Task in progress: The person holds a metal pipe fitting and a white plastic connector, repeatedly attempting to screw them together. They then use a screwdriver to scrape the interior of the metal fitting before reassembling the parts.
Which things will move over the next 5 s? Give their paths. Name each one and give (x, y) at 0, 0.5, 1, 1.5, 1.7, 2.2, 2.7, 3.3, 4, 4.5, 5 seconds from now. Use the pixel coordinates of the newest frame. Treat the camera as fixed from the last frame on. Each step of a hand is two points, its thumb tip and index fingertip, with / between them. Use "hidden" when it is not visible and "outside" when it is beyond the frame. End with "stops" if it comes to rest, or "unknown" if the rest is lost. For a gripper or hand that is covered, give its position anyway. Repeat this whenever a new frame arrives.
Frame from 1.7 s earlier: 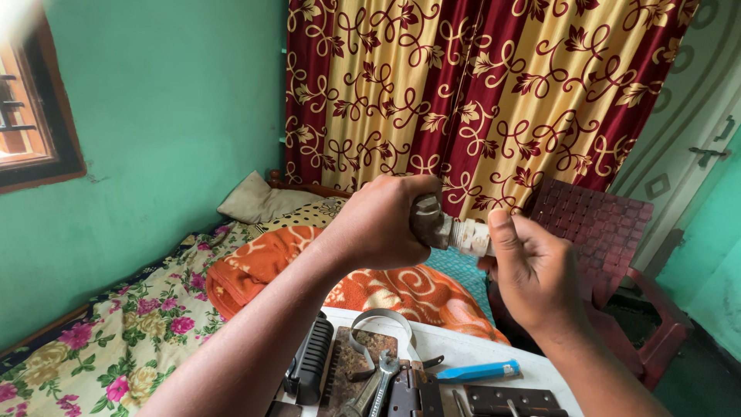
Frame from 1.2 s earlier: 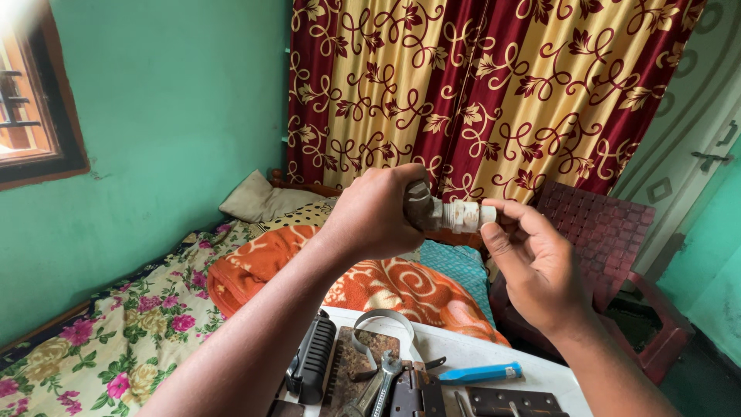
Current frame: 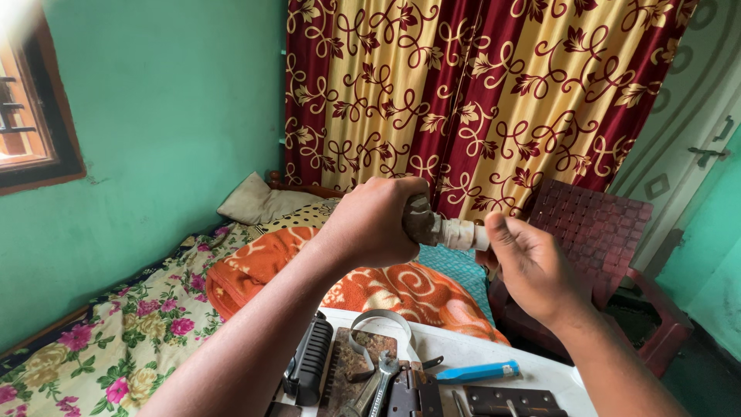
right hand: (493, 220)/(492, 253) (478, 245)/(473, 235) (462, 258)/(464, 232) (471, 260)/(477, 229) (474, 254)/(470, 236) (476, 258)/(474, 235) (476, 258)/(477, 233) (478, 252)/(477, 235) (481, 246)/(479, 245) (477, 254)/(486, 244) (478, 252)/(486, 245)

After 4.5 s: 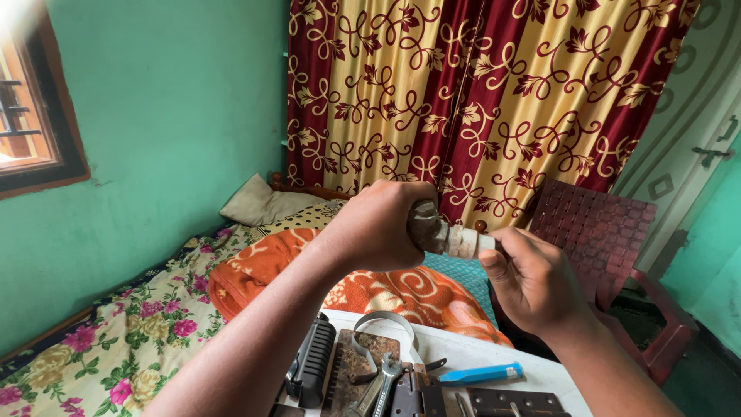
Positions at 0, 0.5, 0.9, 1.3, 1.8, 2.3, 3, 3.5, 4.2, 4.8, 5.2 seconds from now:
right hand: (479, 254)/(488, 243) (480, 252)/(488, 244) (481, 253)/(484, 237) (475, 270)/(486, 238) (477, 269)/(487, 246) (478, 272)/(485, 248) (472, 276)/(484, 245) (474, 276)/(496, 237) (477, 258)/(490, 243) (483, 228)/(483, 266) (480, 228)/(470, 256)

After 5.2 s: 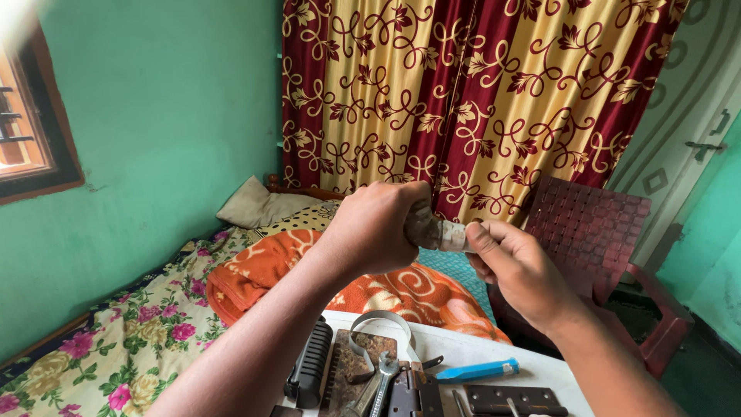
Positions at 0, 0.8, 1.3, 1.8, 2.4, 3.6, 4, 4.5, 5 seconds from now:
right hand: (475, 227)/(465, 255) (464, 259)/(471, 231) (494, 218)/(471, 247) (476, 245)/(467, 228) (472, 250)/(468, 228) (475, 245)/(476, 220) (481, 236)/(470, 230) (483, 233)/(468, 238) (484, 223)/(466, 240)

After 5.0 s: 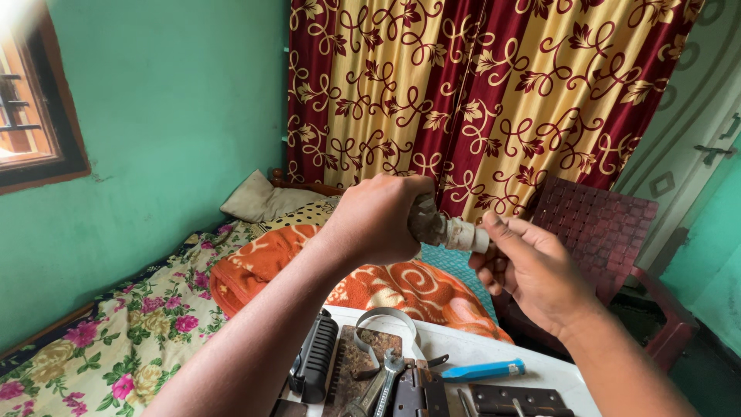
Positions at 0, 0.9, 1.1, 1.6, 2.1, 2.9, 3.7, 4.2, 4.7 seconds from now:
white plastic connector: (467, 236) (468, 237) (466, 239) (466, 235) (466, 233) (468, 234) (462, 240) (471, 296) (467, 332)
right hand: (494, 221)/(475, 237) (485, 245)/(475, 229) (484, 227)/(466, 248) (499, 225)/(475, 236) (479, 244)/(469, 219) (485, 245)/(475, 217) (476, 231)/(460, 231) (462, 306)/(464, 283) (464, 342)/(468, 326)

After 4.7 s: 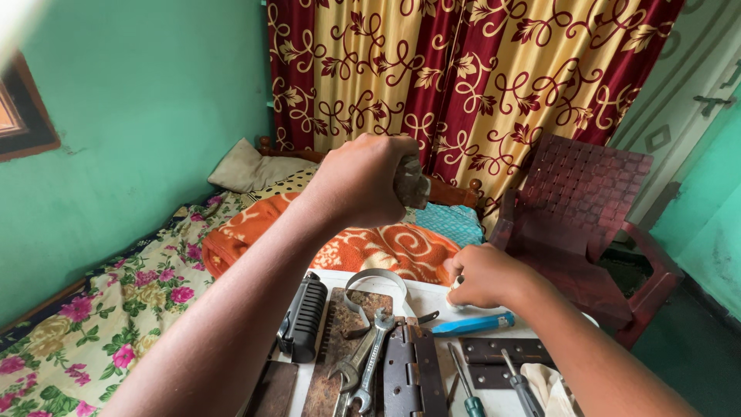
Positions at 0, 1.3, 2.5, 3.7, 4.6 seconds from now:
metal pipe fitting: (410, 183) (387, 331) outside outside outside
green-handled screwdriver: (470, 395) (470, 395) (470, 395) (510, 352) outside
left hand: (398, 201)/(410, 164) (386, 375)/(390, 315) outside outside outside
right hand: (454, 301)/(458, 285) (447, 262)/(465, 255) (494, 373)/(514, 362) (520, 368)/(488, 366) outside

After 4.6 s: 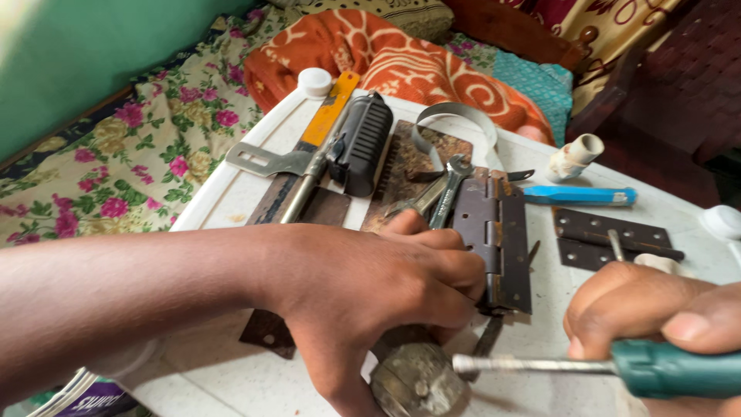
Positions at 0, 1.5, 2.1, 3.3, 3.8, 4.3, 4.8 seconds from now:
metal pipe fitting: (417, 380) (428, 403) stops
green-handled screwdriver: (631, 367) outside (557, 341) hidden outside outside outside
left hand: outside/(430, 350) outside/(431, 383) outside/(439, 391) outside/(435, 388) stops
right hand: (707, 394)/(676, 314) outside (559, 340)/(592, 251) outside outside outside outside

